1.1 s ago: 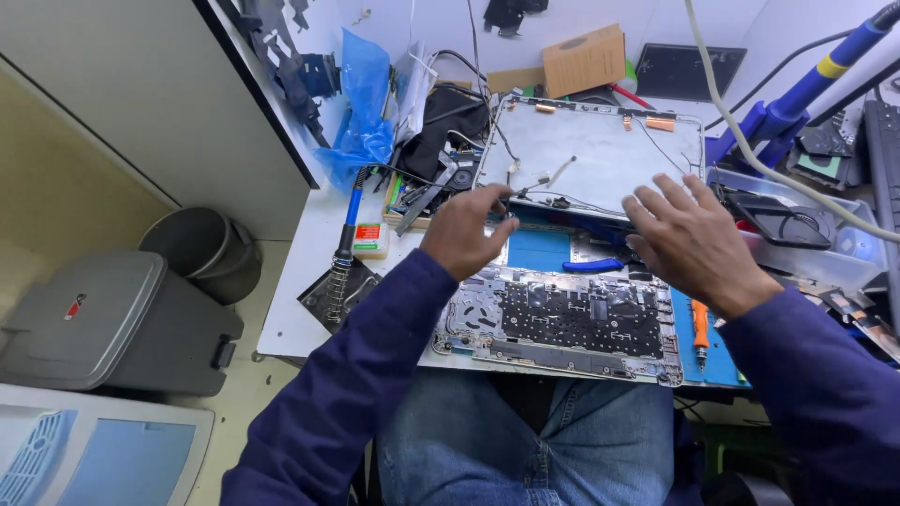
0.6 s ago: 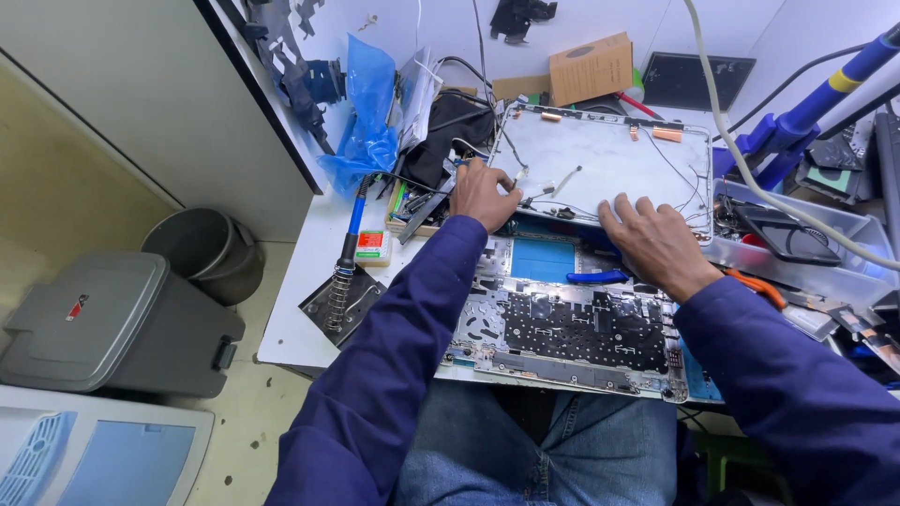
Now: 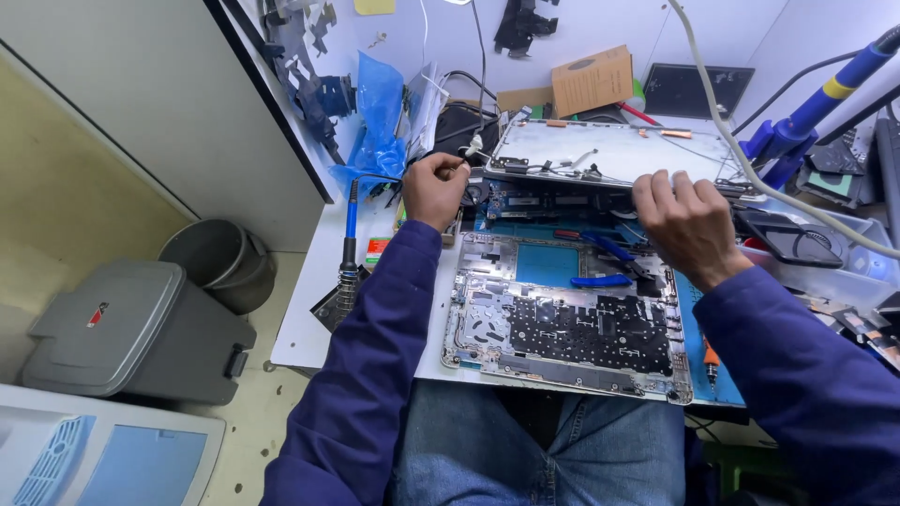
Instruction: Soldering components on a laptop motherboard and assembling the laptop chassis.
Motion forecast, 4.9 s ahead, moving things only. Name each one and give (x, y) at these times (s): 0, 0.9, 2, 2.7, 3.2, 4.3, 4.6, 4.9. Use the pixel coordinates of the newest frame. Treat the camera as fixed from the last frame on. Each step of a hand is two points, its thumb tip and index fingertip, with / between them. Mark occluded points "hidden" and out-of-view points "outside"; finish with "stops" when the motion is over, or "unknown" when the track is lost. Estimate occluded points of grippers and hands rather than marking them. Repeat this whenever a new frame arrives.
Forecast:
silver laptop display lid with hinges and cables: (616, 153) outside (567, 399) (570, 386) (570, 377) (569, 379) (569, 379) (567, 390)
left hand: (463, 170)/(463, 167) (518, 437)/(533, 384) (464, 400)/(458, 350) (469, 391)/(459, 355) (455, 376)/(465, 358) (449, 381)/(453, 352) stops
right hand: (638, 194)/(648, 180) outside (602, 441)/(588, 419) (616, 435)/(601, 414) (623, 422)/(602, 398) (621, 410)/(614, 397) (616, 408)/(612, 392) (613, 412)/(609, 398)

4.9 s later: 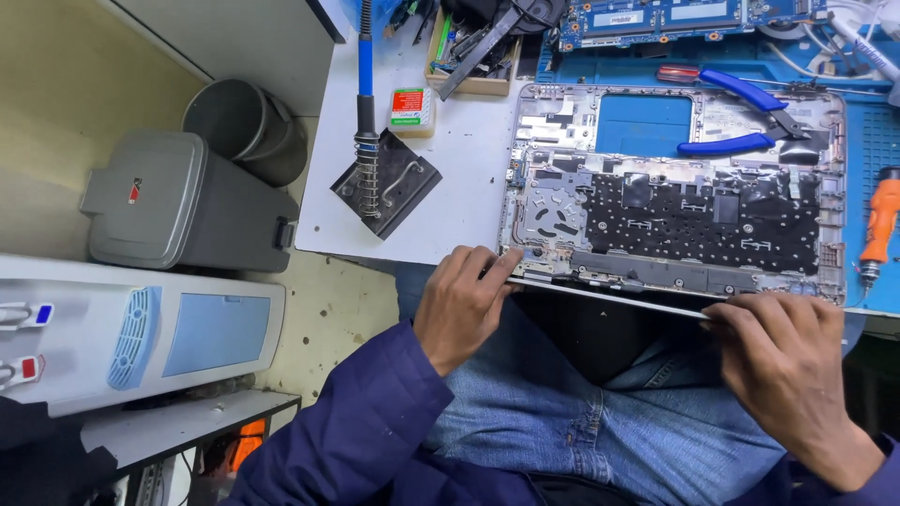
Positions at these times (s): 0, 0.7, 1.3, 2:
silver laptop display lid with hinges and cables: (667, 305) (647, 323) (592, 354) (581, 389)
left hand: (505, 284)/(519, 249) (520, 321)/(523, 298) (470, 377)/(465, 361) (466, 429)/(452, 446)
right hand: (716, 325)/(715, 309) (728, 362)/(747, 343) (703, 433)/(708, 434) (643, 485)/(664, 487)

